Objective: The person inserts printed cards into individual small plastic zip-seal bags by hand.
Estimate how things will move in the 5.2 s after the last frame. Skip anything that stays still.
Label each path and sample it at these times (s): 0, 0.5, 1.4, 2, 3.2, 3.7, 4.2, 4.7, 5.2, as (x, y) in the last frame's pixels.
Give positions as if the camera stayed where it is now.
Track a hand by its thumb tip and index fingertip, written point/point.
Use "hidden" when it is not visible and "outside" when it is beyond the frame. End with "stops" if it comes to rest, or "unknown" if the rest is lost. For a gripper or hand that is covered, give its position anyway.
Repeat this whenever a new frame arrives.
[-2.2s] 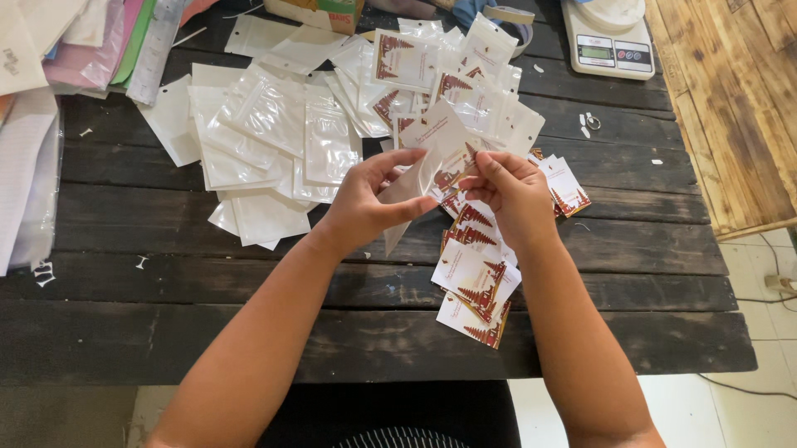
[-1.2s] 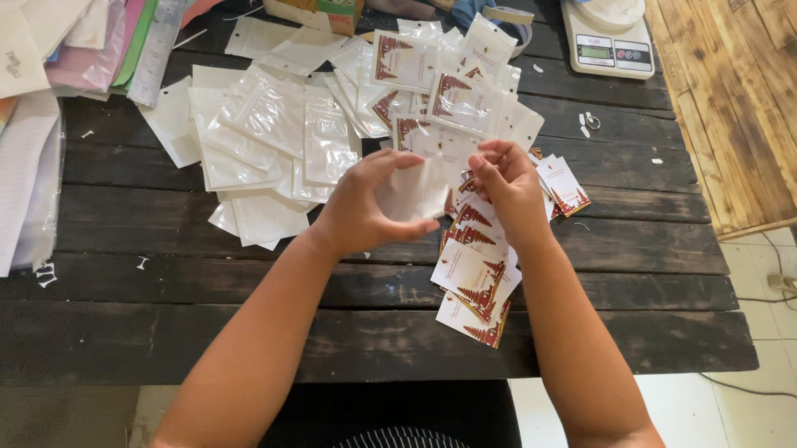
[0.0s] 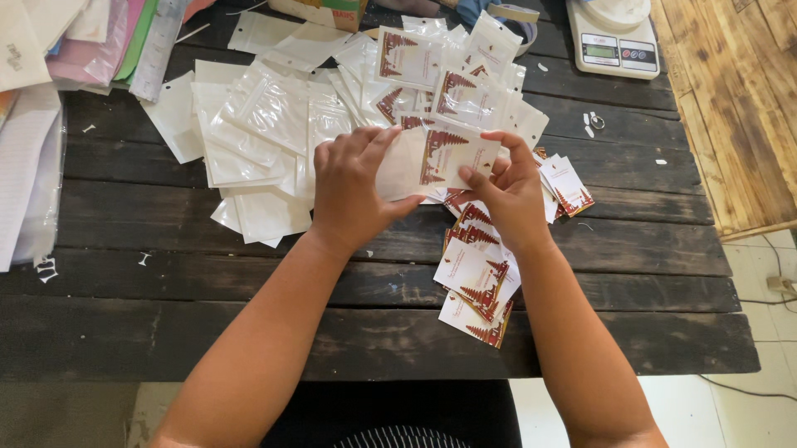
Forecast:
small plastic zip-seal bag: (396, 167) (392, 171) (393, 179) (393, 186) stops
white card with red tree print: (458, 159) (456, 167) (456, 174) (453, 180) (455, 174) (454, 175) (455, 171) (451, 179) (451, 179)
left hand: (418, 205)/(399, 129) (413, 199)/(399, 131) (412, 207)/(411, 137) (414, 215)/(416, 146) (421, 213)/(416, 144) (423, 214)/(410, 147) (428, 212)/(409, 149) (418, 215)/(413, 148) (420, 216)/(418, 148)
right hand: (464, 173)/(485, 135) (460, 177)/(475, 142) (462, 184)/(473, 150) (461, 188)/(467, 155) (448, 178)/(470, 142) (444, 179)/(470, 142) (439, 190)/(477, 147) (437, 187)/(452, 154) (437, 185)/(453, 156)

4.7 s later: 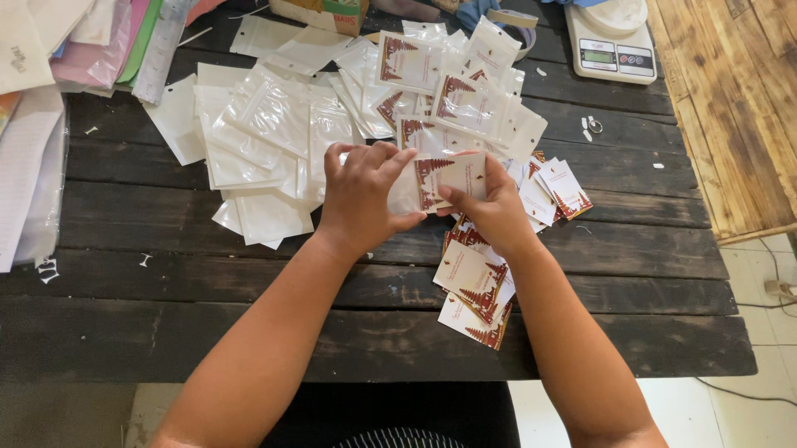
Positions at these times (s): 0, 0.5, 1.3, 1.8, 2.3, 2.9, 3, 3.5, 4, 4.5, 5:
small plastic zip-seal bag: (396, 189) (397, 190) (397, 189) (377, 196) (375, 195) (376, 190) (378, 188) (381, 189) (385, 185) (397, 190) (398, 170)
white card with red tree print: (451, 182) (451, 181) (446, 174) (439, 196) (433, 192) (429, 188) (431, 187) (430, 187) (424, 176) (415, 188) (425, 174)
left hand: (417, 217)/(414, 151) (420, 218)/(418, 151) (425, 214)/(409, 152) (402, 235)/(404, 170) (402, 234)/(399, 169) (404, 228)/(396, 162) (406, 226)/(398, 160) (406, 225)/(404, 158) (409, 214)/(404, 143) (426, 225)/(417, 150) (399, 173)/(387, 159)
right hand: (437, 190)/(452, 157) (437, 188)/(453, 159) (426, 194)/(446, 165) (438, 232)/(437, 190) (437, 214)/(432, 195) (431, 213)/(428, 194) (433, 214)/(432, 194) (436, 211)/(437, 196) (456, 183)/(455, 155) (436, 192)/(431, 176) (457, 183)/(455, 173)

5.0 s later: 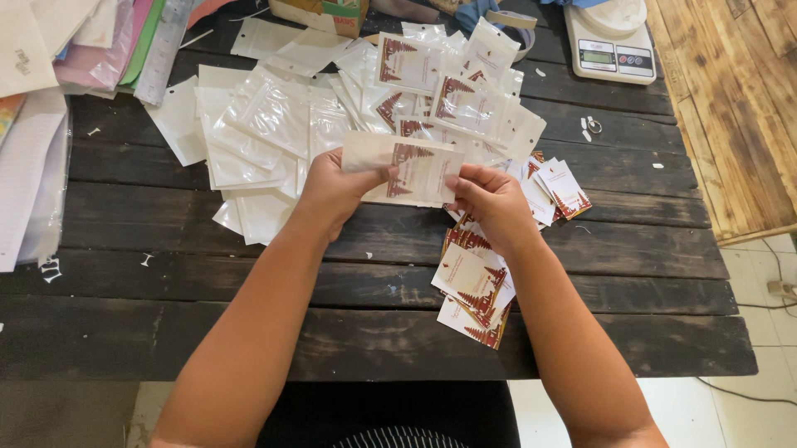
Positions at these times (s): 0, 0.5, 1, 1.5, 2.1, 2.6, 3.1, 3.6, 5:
small plastic zip-seal bag: (397, 171) (400, 171) (402, 172) (405, 172) (409, 177) (411, 177) (412, 180) (413, 180) (431, 175)
left hand: (397, 173)/(386, 160) (400, 176)/(388, 163) (404, 177)/(390, 165) (409, 177)/(396, 162) (410, 181)/(397, 167) (411, 183)/(398, 168) (418, 184)/(406, 170) (418, 183)/(408, 169) (406, 164)/(405, 169)

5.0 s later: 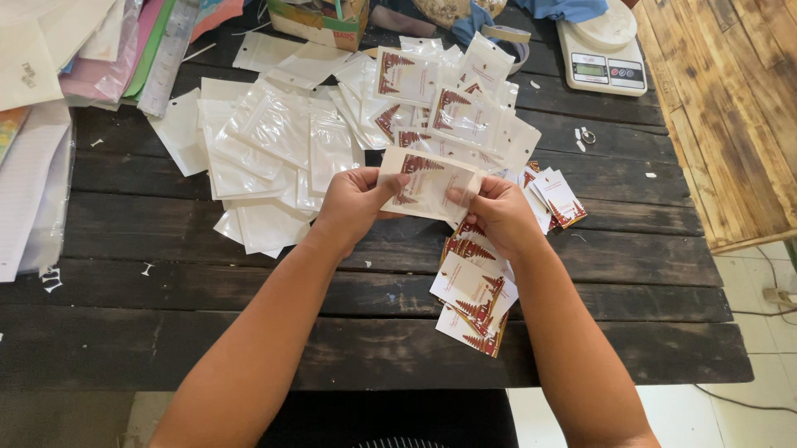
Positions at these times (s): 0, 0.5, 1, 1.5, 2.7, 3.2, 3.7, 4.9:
small plastic zip-seal bag: (431, 185) (432, 189) (432, 184) (434, 189) (431, 180) (451, 185) (428, 218) (428, 219)
white card with red tree print: (430, 184) (431, 188) (427, 181) (428, 186) (419, 179) (444, 197) (428, 231) (426, 231)
left hand: (407, 175)/(405, 180) (407, 182)/(407, 182) (405, 176)/(404, 177) (409, 179)/(408, 181) (408, 174)/(406, 175) (444, 211)/(437, 208) (428, 191)/(420, 188) (426, 189)/(423, 188)
right hand: (446, 196)/(452, 189) (452, 202)/(450, 194) (455, 195)/(450, 192) (452, 196)/(450, 192) (477, 170)/(464, 179) (462, 173)/(462, 169) (422, 192)/(429, 199) (428, 186)/(433, 195)

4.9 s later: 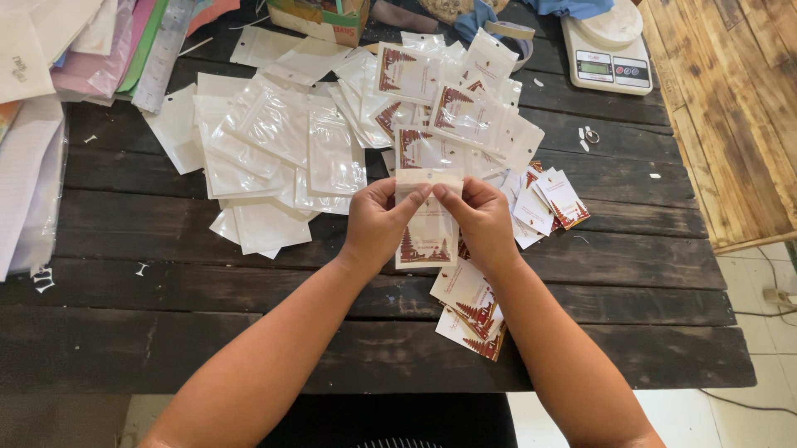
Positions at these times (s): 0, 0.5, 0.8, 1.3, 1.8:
right hand: (428, 186)/(433, 196) (425, 186)/(431, 195) (427, 185)/(430, 193) (429, 183)/(432, 191) (443, 175)/(434, 178)

